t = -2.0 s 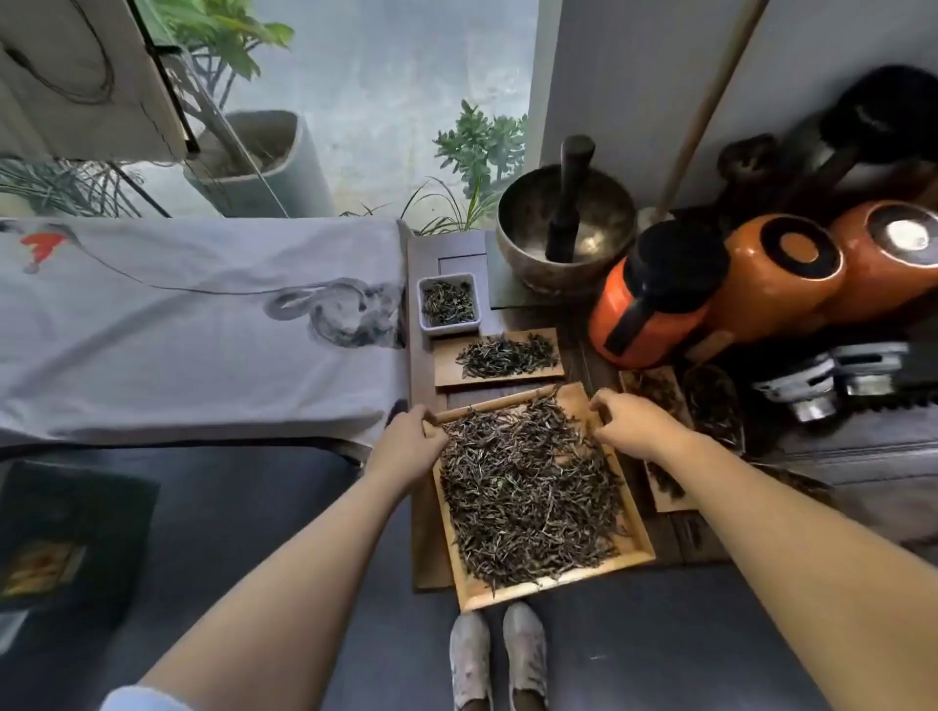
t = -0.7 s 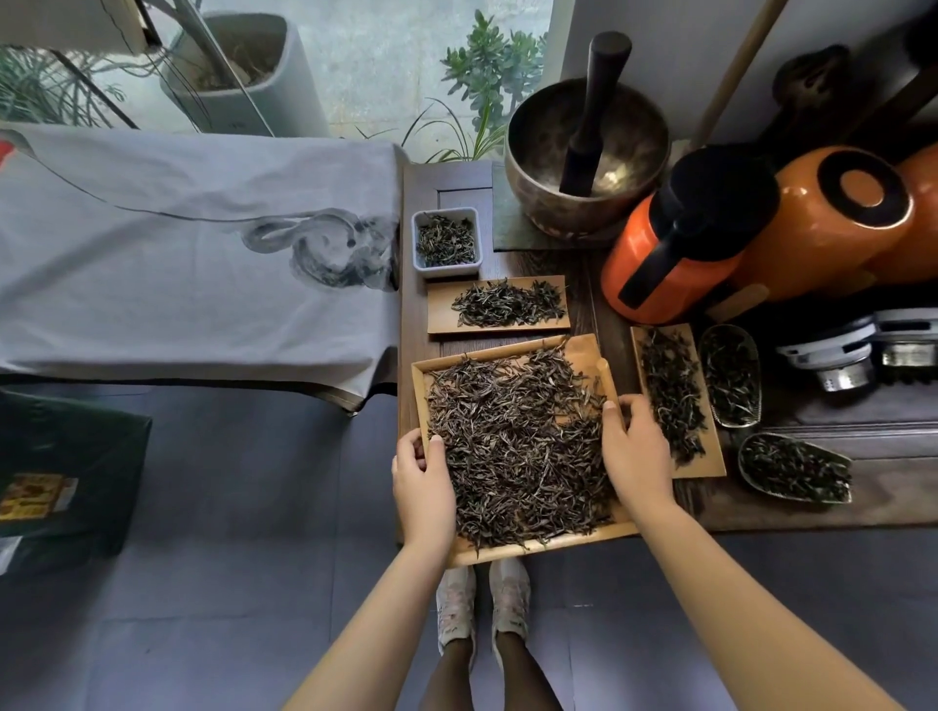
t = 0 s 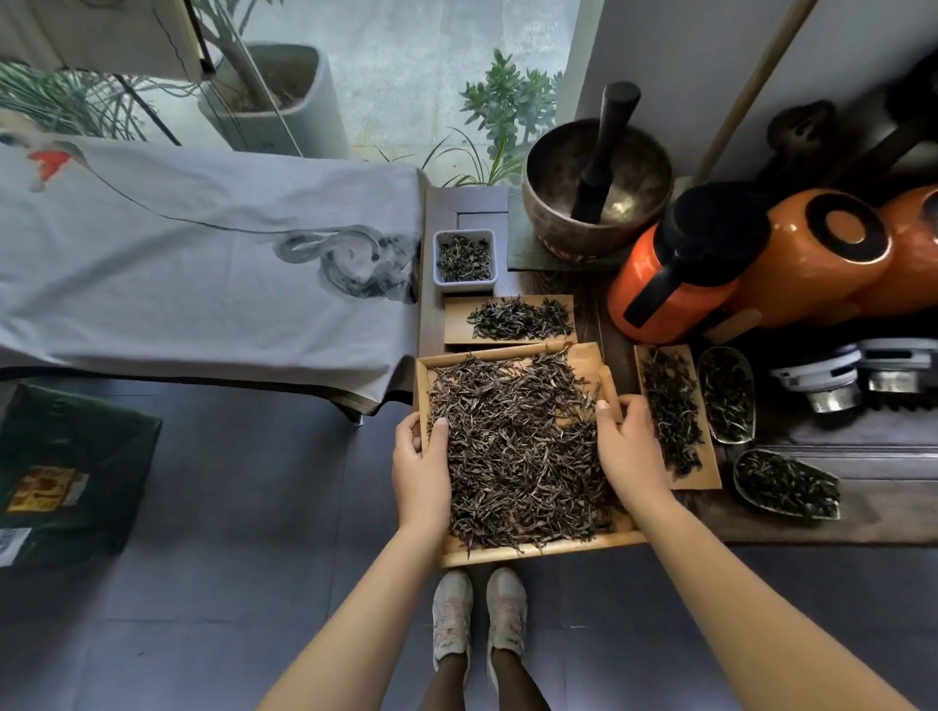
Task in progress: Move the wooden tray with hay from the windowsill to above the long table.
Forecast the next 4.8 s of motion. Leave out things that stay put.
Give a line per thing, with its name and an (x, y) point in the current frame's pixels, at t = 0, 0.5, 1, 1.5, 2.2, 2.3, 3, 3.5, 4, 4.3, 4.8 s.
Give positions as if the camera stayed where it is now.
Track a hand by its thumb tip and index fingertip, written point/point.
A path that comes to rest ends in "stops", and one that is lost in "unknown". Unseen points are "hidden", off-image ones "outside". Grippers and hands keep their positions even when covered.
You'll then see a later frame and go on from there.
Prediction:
square wooden tray with corner opening: (525, 450) (438, 404) outside hidden hidden hidden hidden hidden hidden hidden hidden
pile of hay-like dried tea leaves: (517, 449) (429, 402) outside hidden hidden hidden hidden hidden hidden hidden hidden
left hand: (438, 415)/(430, 411) (314, 364)/(302, 364) outside unknown
right hand: (602, 399)/(608, 401) (524, 318)/(543, 323) (16, 172)/(136, 172) unknown

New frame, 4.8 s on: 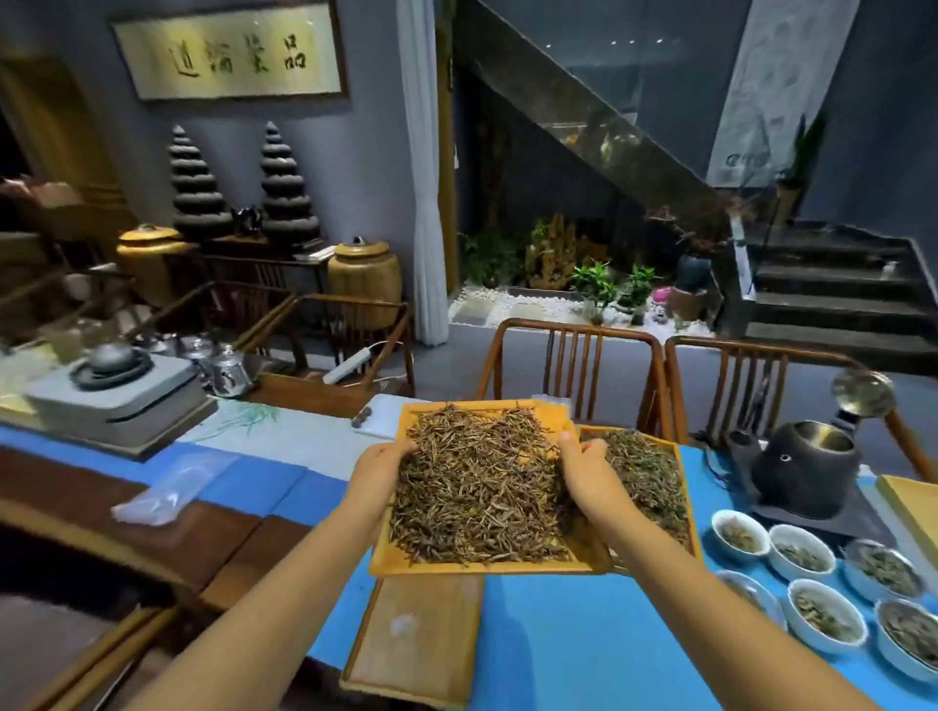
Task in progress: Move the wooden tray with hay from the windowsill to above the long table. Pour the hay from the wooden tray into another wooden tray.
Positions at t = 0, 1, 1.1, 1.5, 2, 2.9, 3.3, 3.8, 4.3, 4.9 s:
square wooden tray with corner opening: (485, 487) (383, 561) (384, 572) (391, 607) (380, 630) (378, 644) (379, 647) (384, 643) (385, 642) (386, 633)
pile of hay-like dried tea leaves: (478, 484) (377, 561) (380, 573) (386, 607) (375, 629) (376, 639) (376, 643) (380, 635) (380, 637) (370, 625)
left hand: (415, 442)/(420, 453) (300, 561)/(314, 551) (302, 573)/(312, 563) (312, 606)/(322, 590) (305, 618)/(315, 608) (309, 623)/(319, 611) (307, 624)/(318, 613) (315, 624)/(325, 610) (316, 622)/(327, 609) (316, 615)/(329, 602)
right hand: (566, 428)/(585, 443) (432, 497)/(439, 512) (433, 509)/(441, 522) (438, 548)/(444, 554) (432, 592)/(422, 571) (424, 606)/(413, 581) (427, 586)/(422, 562) (412, 595)/(399, 571) (419, 594)/(409, 572) (373, 637)/(353, 614)

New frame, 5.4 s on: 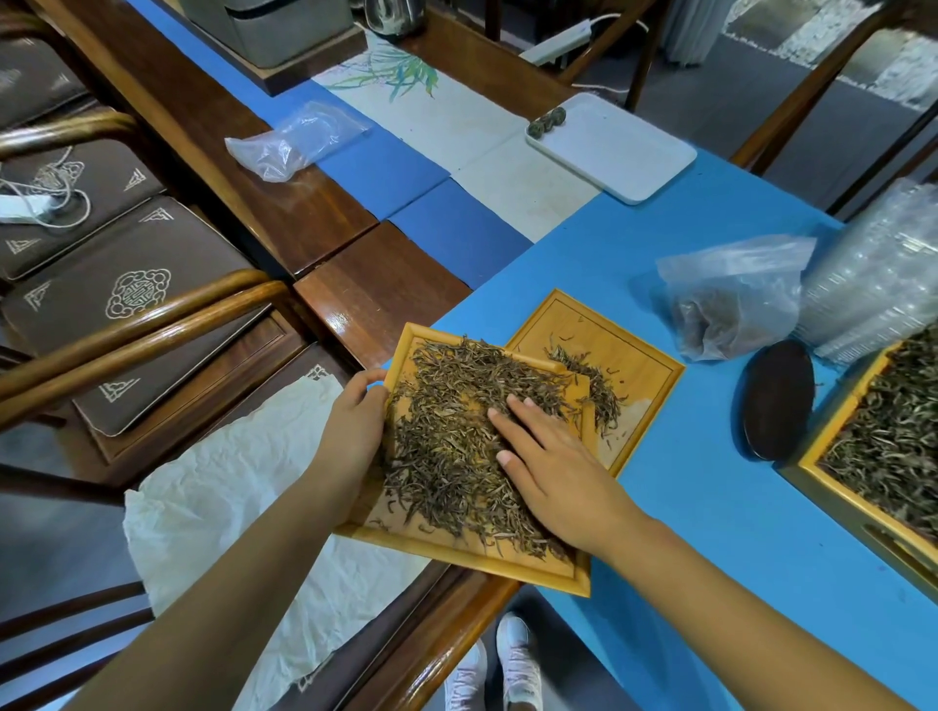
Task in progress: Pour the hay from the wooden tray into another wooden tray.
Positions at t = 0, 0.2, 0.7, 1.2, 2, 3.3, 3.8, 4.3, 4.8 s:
square wooden tray with corner opening: (473, 456) (471, 456) (465, 459) (482, 463) (464, 462) (461, 451) (453, 461) (484, 453) (480, 463)
pile of hay-like dried tea leaves: (469, 440) (476, 446) (476, 456) (492, 456) (498, 463) (514, 417) (515, 413) (556, 400) (559, 401)
left hand: (386, 386)/(408, 380) (387, 389)/(408, 381) (382, 396)/(404, 384) (396, 391)/(418, 381) (377, 398)/(399, 389) (376, 387)/(398, 373) (369, 392)/(389, 379) (393, 386)/(417, 376) (390, 393)/(413, 384)
right hand: (500, 448)/(489, 401) (524, 441)/(514, 396) (544, 400)/(541, 361) (468, 400)/(459, 362) (544, 399)/(536, 362) (547, 447)/(537, 396) (572, 423)/(571, 381) (430, 501)/(411, 447) (457, 474)/(447, 419)

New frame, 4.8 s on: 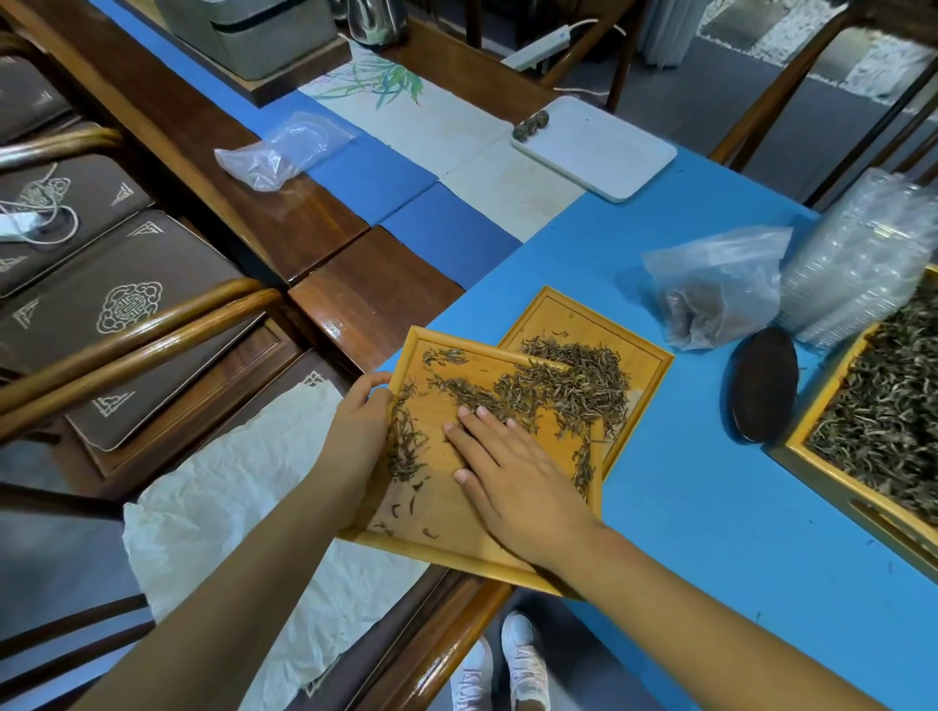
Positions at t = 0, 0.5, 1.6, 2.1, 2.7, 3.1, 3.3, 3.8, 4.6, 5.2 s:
square wooden tray with corner opening: (479, 456) (462, 465) (440, 475) (430, 455) (439, 469) (440, 492) (441, 493) (461, 473) (440, 481) (433, 471)
pile of hay-like dried tea leaves: (554, 390) (570, 383) (559, 376) (571, 381) stops
left hand: (390, 391)/(412, 382) (372, 402)/(395, 387) (346, 412)/(369, 399) (337, 404)/(360, 392) (346, 399)/(371, 392) (345, 408)/(370, 401) (350, 412)/(376, 406) (367, 415)/(390, 401) (346, 416)/(371, 402) (336, 407)/(359, 398)
right hand: (458, 466)/(446, 413) (510, 431)/(505, 384) (548, 385)/(548, 349) (502, 530)/(489, 480) (526, 451)/(523, 399) (548, 408)/(549, 366) (511, 399)/(511, 356) (375, 506)/(363, 454) (509, 430)/(503, 388) (541, 400)/(538, 390)

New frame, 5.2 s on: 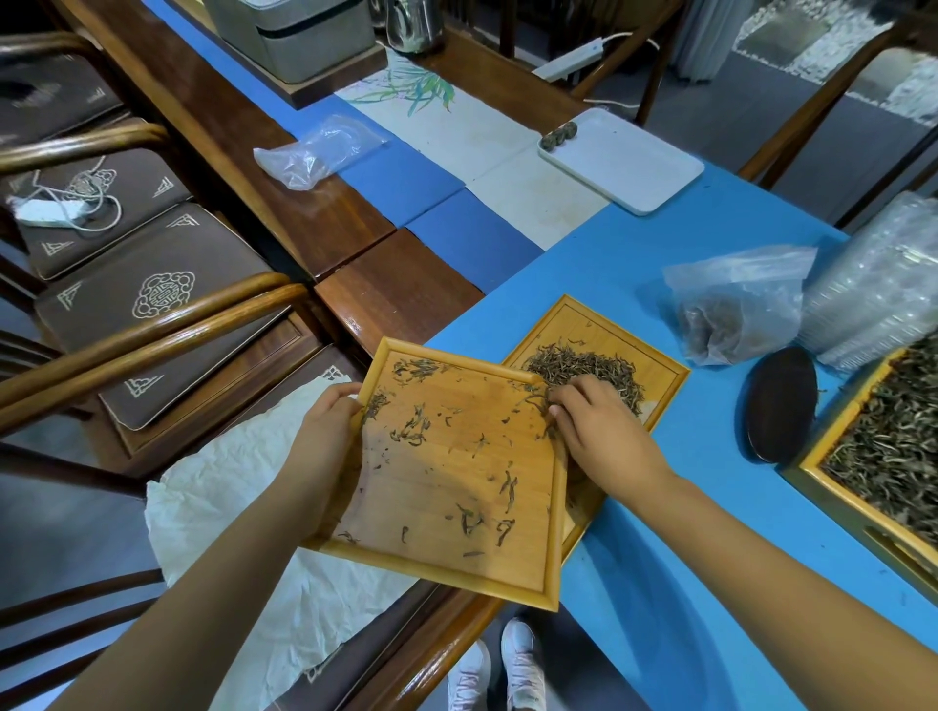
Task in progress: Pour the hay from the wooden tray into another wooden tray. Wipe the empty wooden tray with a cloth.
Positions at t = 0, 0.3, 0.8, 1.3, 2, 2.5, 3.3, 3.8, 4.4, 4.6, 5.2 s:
square wooden tray with corner opening: (444, 468) (445, 464) (473, 457) (573, 465) (787, 602) (847, 661) (756, 579) (594, 492) (498, 466) (476, 461) (452, 447)
grey folded cloth: hidden hidden hidden outside outside outside outside (721, 434) (450, 363) (420, 364) (485, 366)
left hand: (354, 400)/(377, 392) (355, 404)/(375, 392) (380, 386)/(402, 381) (489, 372)/(513, 364) (717, 457)/(750, 466) (780, 509)/(821, 527) (684, 447)/(712, 446) (516, 395)/(537, 388) (409, 402)/(429, 389) (381, 403)/(405, 391) (350, 393)/(371, 384)
right hand: (554, 405)/(551, 396) (565, 411)/(550, 400) (591, 411)/(582, 399) (714, 459)/(710, 444) outside outside outside (730, 479)/(729, 406) (469, 391)/(444, 340) (439, 391)/(412, 349) (505, 386)/(480, 348)

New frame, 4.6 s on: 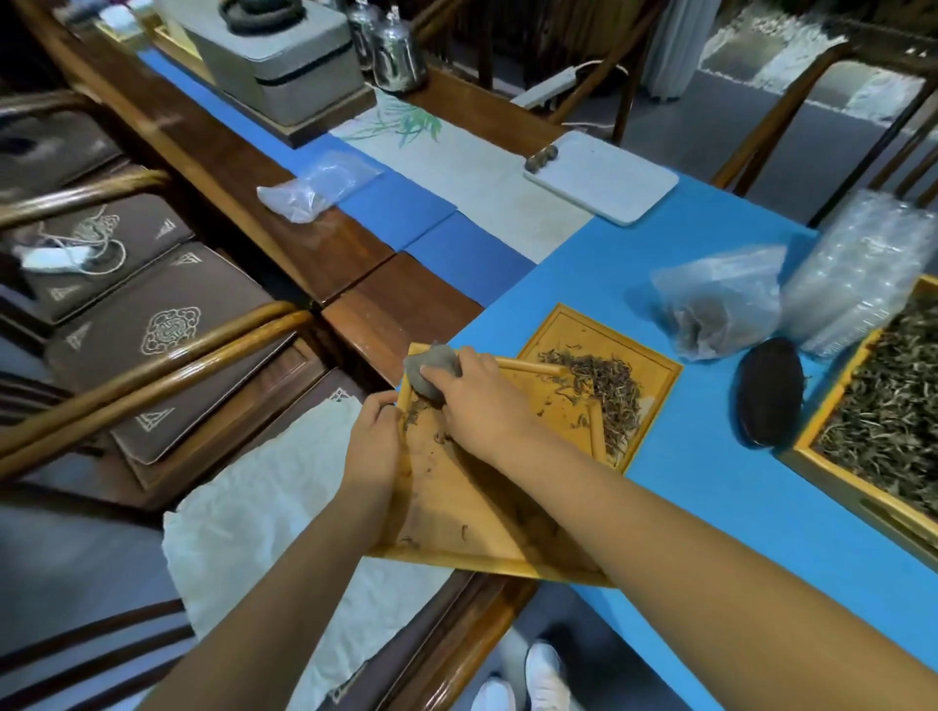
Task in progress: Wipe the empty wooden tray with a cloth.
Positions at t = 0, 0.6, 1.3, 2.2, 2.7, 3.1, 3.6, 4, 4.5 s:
square wooden tray with corner opening: (490, 462) (466, 450) (464, 447) (491, 430) (488, 422) (499, 425) (495, 417) (480, 417) (462, 416)
grey folded cloth: (431, 374) (491, 373) (528, 354) (427, 423) (443, 418) (430, 436) (473, 475) (532, 456) (539, 469)
left hand: (397, 413)/(418, 400) (368, 405)/(386, 396) (375, 398)/(391, 387) (391, 384)/(410, 371) (390, 375)/(407, 361) (401, 383)/(419, 367) (402, 377)/(418, 379) (388, 377)/(399, 377) (372, 376)/(386, 376)
right hand: (450, 399)/(422, 361) (511, 390)/(486, 356) (539, 373)/(520, 333) (446, 436)/(406, 419) (472, 427)/(425, 409) (447, 447)/(403, 431) (500, 474)/(449, 473) (562, 459)/(513, 451) (575, 480)/(528, 460)

